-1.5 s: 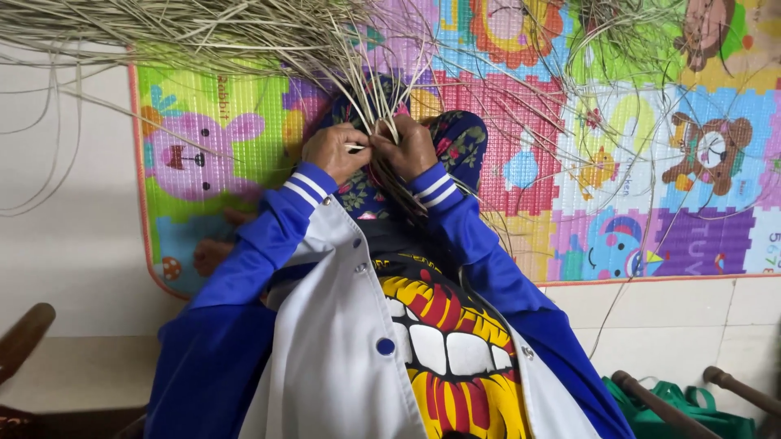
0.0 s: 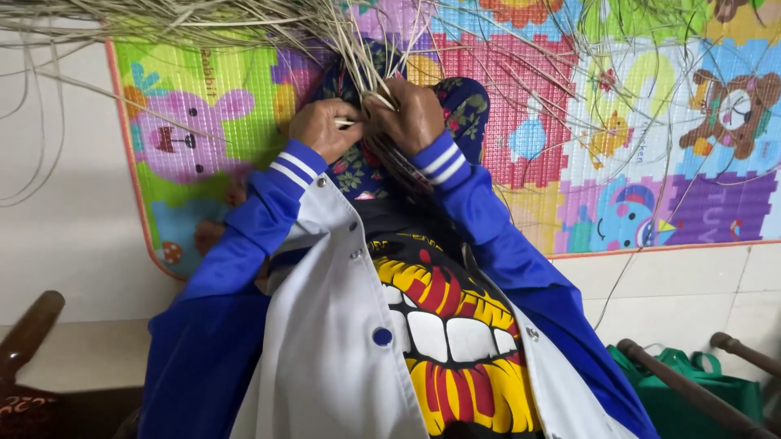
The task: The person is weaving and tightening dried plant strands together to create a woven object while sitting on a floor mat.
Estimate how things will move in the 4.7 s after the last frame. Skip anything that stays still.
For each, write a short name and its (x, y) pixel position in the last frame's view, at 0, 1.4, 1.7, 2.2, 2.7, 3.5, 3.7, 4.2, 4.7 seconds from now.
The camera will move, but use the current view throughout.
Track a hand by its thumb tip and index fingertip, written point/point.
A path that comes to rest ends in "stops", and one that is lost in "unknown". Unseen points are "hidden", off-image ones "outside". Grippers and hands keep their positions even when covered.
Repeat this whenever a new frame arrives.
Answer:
partly woven bunch of dried plant strands: (367, 112) (382, 137) (380, 130) (373, 128) (375, 127) (375, 127) (378, 129) (376, 132) (369, 120)
left hand: (364, 127)/(356, 123) (368, 133)/(362, 129) (369, 131)/(362, 128) (365, 133)/(363, 130) (363, 128)/(351, 134) (361, 129)/(356, 129) (369, 133)/(356, 132) (364, 137)/(357, 139) (357, 124)/(348, 125)
right hand: (369, 99)/(380, 106) (368, 146)/(383, 145) (373, 142)/(377, 142) (379, 132)/(376, 131) (399, 118)/(402, 109) (371, 143)/(375, 142) (372, 148)/(373, 144) (551, 123)/(519, 131) (534, 109)/(572, 89)

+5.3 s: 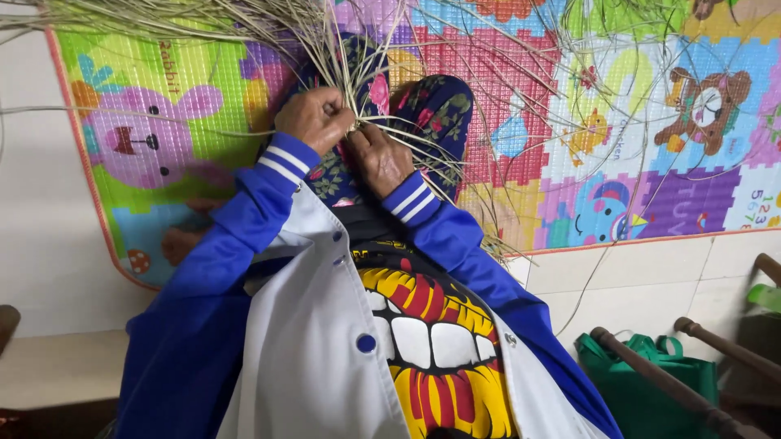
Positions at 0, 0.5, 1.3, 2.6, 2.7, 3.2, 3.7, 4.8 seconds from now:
left hand: (347, 116)/(336, 122) (316, 115)/(316, 112) (338, 132)/(335, 130) (360, 134)/(347, 134) (360, 132)/(352, 131) (356, 130)/(358, 115) (358, 136)/(347, 113) (341, 137)/(333, 136)
right hand: (346, 144)/(354, 139) (348, 143)/(352, 139) (353, 133)/(351, 128) (362, 138)/(356, 130) (361, 134)/(356, 127) (331, 144)/(334, 140) (364, 131)/(360, 123) (356, 133)/(353, 128)

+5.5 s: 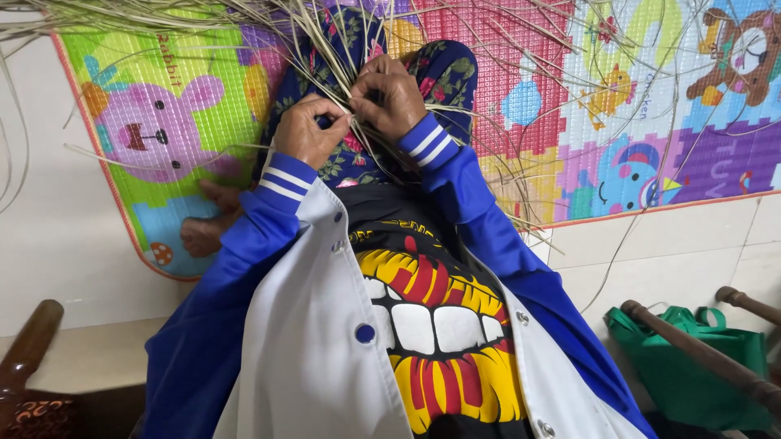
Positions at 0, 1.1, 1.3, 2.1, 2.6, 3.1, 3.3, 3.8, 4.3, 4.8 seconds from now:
right hand: (353, 101)/(358, 102) (357, 121)/(359, 111) (354, 114)/(357, 108) (355, 120)/(359, 111) (351, 120)/(353, 116) (355, 117)/(347, 106) (347, 121)/(347, 108) (355, 135)/(355, 137) (372, 104)/(366, 106) (355, 134)/(367, 131)

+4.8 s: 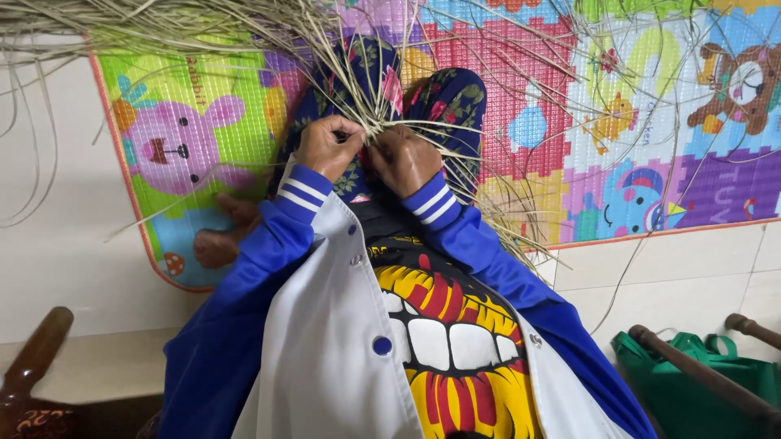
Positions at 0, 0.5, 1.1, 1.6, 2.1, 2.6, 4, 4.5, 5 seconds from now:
right hand: (368, 151)/(380, 148) (369, 138)/(375, 135) (371, 143)/(374, 127) (368, 143)/(363, 126) (377, 149)/(386, 146) (378, 139)/(380, 134) (382, 149)/(395, 145) (369, 137)/(371, 141) (376, 149)/(382, 148)

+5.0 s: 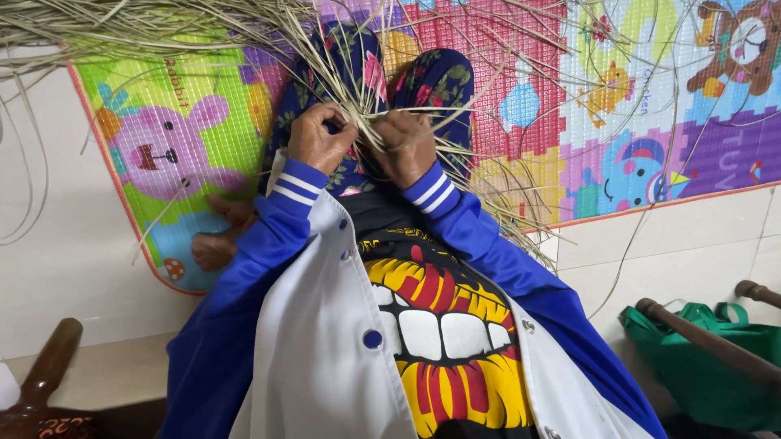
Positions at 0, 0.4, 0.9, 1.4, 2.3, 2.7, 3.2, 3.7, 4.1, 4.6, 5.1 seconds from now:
partly woven bunch of dried plant strands: (362, 119) (366, 120) (356, 115) (347, 111) (349, 112) (350, 114) (355, 113) (353, 115) (347, 118) (350, 124) (358, 132)
left hand: (352, 124)/(346, 126) (354, 127)/(345, 131) (348, 119)/(334, 131) (340, 115)/(331, 120) (344, 115)/(332, 116) (333, 102)/(326, 114) (232, 81)/(235, 87) (345, 123)/(332, 115) (342, 115)/(334, 120) (346, 124)/(339, 129) (264, 61)/(268, 66)
right hand: (363, 136)/(369, 134) (363, 142)/(365, 144) (523, 77)/(606, 58) (344, 149)/(353, 115) (353, 147)/(345, 117) (352, 149)/(347, 119) (353, 147)/(349, 117) (354, 152)/(348, 121) (397, 192)/(393, 179) (351, 150)/(395, 92) (369, 180)/(384, 175)

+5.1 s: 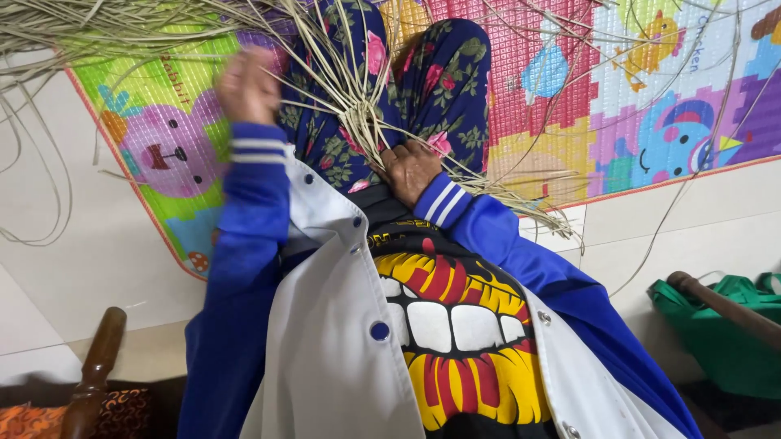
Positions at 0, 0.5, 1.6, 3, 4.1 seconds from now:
partly woven bunch of dried plant strands: (360, 116) (352, 129) (375, 129) (382, 123) (382, 123)
single dried plant strand: hidden hidden hidden (426, 3) (525, 55)
left hand: (254, 49)/(260, 55) (349, 137)/(342, 120) (311, 32)/(273, 57) (383, 193)/(380, 189) (474, 79)/(481, 77)
right hand: (375, 166)/(391, 159) (375, 169)/(387, 167) (420, 158)/(422, 156) (436, 16)/(437, 13) (535, 85)/(554, 61)

